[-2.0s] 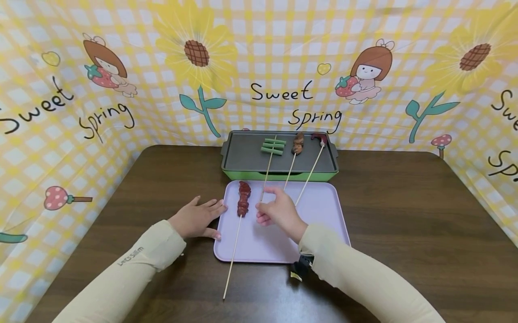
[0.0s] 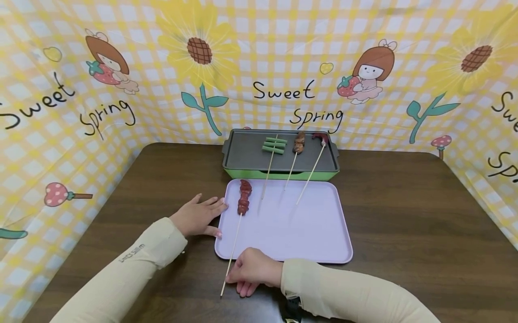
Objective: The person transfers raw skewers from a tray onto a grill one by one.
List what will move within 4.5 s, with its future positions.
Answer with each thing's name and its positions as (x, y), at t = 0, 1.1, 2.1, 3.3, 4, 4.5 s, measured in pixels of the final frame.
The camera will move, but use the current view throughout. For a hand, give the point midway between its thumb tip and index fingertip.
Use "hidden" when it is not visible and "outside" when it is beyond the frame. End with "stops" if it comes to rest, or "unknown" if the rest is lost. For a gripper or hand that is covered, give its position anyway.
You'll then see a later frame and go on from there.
red meat skewer: (242, 209) (242, 209) (244, 211) (246, 186) (249, 170) (251, 158)
right hand: (220, 280) (219, 280) (232, 277) (237, 254) (234, 231) (233, 213)

